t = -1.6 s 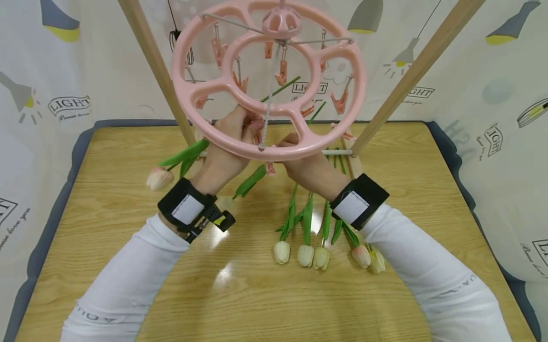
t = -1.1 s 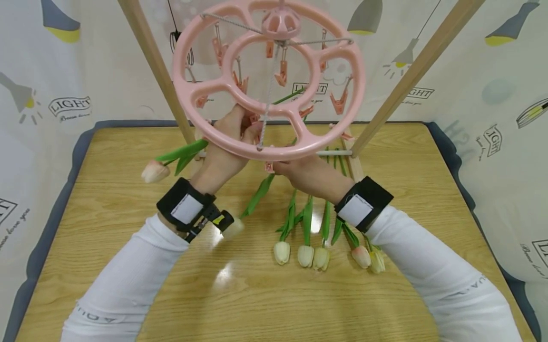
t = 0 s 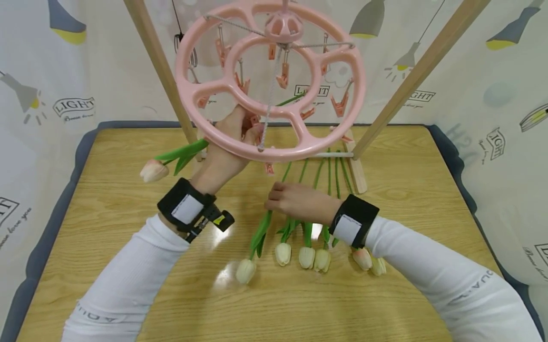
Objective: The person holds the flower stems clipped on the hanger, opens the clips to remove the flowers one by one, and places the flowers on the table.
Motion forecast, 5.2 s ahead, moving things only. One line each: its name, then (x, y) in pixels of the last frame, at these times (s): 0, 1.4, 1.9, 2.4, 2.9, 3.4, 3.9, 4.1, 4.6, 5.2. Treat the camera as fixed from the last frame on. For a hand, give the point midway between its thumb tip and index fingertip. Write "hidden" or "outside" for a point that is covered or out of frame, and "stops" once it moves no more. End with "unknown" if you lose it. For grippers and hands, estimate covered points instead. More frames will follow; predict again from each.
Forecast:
white tulip: (266, 219) (268, 217) (270, 214) (273, 210) (275, 208) (280, 210) (280, 209) (281, 208) stops
right hand: (273, 206) (273, 203) (276, 198) (280, 196) (280, 194) (280, 195) (279, 195) (279, 194) (279, 196) (284, 176)

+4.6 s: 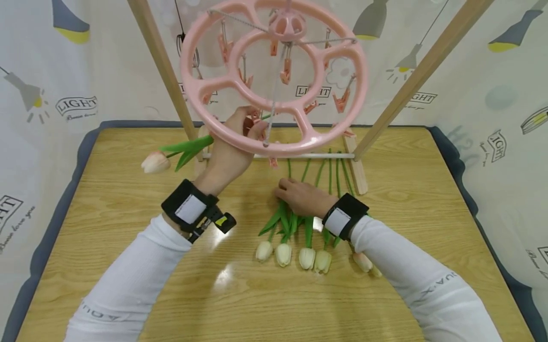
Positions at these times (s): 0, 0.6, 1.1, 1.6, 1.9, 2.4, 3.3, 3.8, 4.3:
pink tulip: (202, 143) (202, 143) (204, 122) (205, 117) (201, 115) (208, 113) (226, 143) (233, 151) (238, 156)
round pink clip hanger: (276, 71) (277, 69) (280, 64) (278, 67) (280, 66) (282, 68) (290, 64) stops
left hand: (266, 121) (259, 119) (241, 131) (213, 128) (204, 114) (217, 99) (243, 137) (249, 152) (256, 152)
right hand: (280, 196) (285, 177) (285, 163) (283, 157) (283, 155) (278, 155) (264, 159) (261, 158) unknown

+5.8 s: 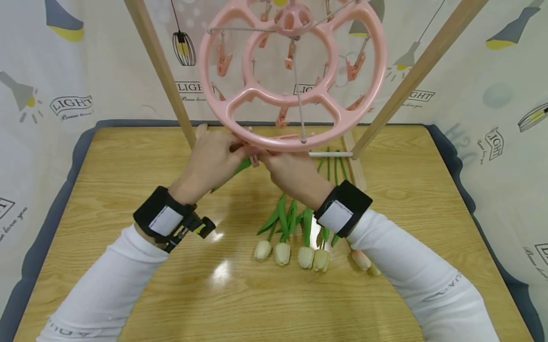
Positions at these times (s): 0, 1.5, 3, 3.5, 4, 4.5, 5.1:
pink tulip: (244, 164) (242, 170) (249, 189) (251, 199) (250, 199) (248, 198) (238, 202)
left hand: (259, 153) (254, 150) (252, 150) (251, 150) (252, 150) (251, 151) (243, 145)
right hand: (263, 147) (265, 162) (270, 177) (267, 185) (265, 185) (263, 182) (253, 187)

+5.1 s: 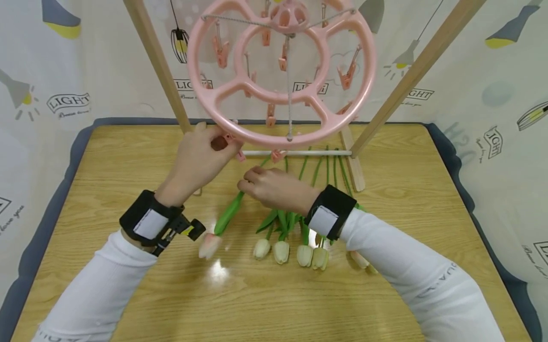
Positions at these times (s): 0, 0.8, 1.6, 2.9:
pink tulip: (237, 200) (232, 234) (243, 220) (249, 209)
right hand: (252, 185) (241, 219) (249, 207) (253, 194)

